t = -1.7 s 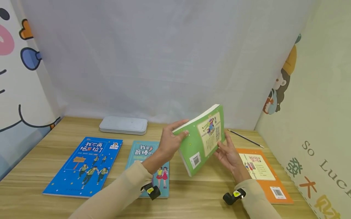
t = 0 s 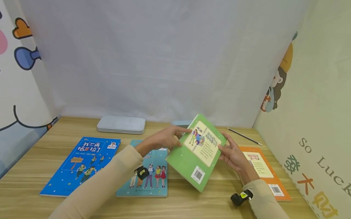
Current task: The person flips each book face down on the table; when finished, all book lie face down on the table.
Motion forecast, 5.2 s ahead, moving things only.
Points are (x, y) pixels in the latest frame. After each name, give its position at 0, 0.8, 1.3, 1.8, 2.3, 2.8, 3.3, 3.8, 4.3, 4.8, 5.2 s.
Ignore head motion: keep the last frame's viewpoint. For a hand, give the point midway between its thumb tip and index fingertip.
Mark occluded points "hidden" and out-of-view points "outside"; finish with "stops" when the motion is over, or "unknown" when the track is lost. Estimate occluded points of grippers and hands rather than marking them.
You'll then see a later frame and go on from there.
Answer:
green book: (197, 152) (199, 153) (200, 153) (204, 157) (206, 166) (208, 169) stops
left hand: (184, 137) (183, 140) (184, 143) (187, 152) (189, 161) (191, 165) (192, 166) (193, 166) (192, 166) (177, 154) (164, 149)
right hand: (214, 136) (214, 140) (213, 143) (214, 145) (213, 152) (214, 155) (215, 155) (216, 156) (217, 157) (210, 141) (197, 137)

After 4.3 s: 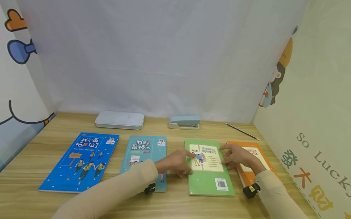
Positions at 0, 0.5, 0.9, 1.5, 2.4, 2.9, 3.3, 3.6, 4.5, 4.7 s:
left hand: (190, 162) (176, 149) (163, 145) (148, 157) (144, 174) stops
right hand: (216, 152) (209, 137) (196, 133) (173, 134) (159, 134) (157, 134) (158, 131) (160, 129) (160, 136) (160, 137)

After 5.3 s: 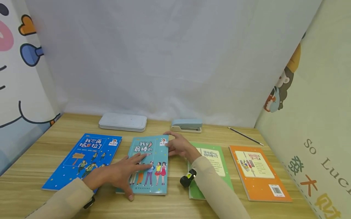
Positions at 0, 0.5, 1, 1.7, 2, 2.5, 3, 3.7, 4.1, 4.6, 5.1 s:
teal book: (146, 164) (148, 160) (153, 153) (153, 146) (153, 143) (156, 138) (159, 134) (158, 129) (156, 126) (156, 127) (153, 127)
left hand: (145, 177) (148, 173) (154, 165) (165, 165) (164, 158) (162, 149) (157, 142) (150, 131) (144, 125) (143, 123) (139, 119)
right hand: (163, 137) (167, 133) (172, 128) (174, 125) (176, 125) (177, 123) (176, 122) (175, 116) (178, 114) (177, 117) (175, 118)

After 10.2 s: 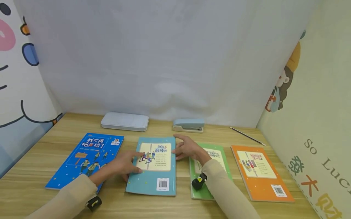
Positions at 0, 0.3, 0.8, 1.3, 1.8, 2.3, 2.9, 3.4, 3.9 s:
left hand: (143, 160) (143, 160) (143, 161) (128, 149) (103, 148) (91, 159) (88, 166) stops
right hand: (171, 141) (172, 142) (174, 141) (172, 133) (150, 130) (134, 131) (123, 130) (121, 128) (118, 129)

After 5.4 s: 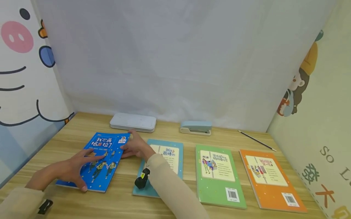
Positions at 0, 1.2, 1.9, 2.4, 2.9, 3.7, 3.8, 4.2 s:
blue book: (98, 161) (107, 149) (114, 132) (114, 130) (114, 130) (113, 128) (114, 127) (117, 124)
left hand: (100, 167) (109, 159) (122, 145) (116, 140) (116, 139) (112, 135) (111, 133) (109, 128)
right hand: (125, 137) (131, 126) (142, 117) (143, 116) (143, 116) (143, 112) (143, 111) (148, 108)

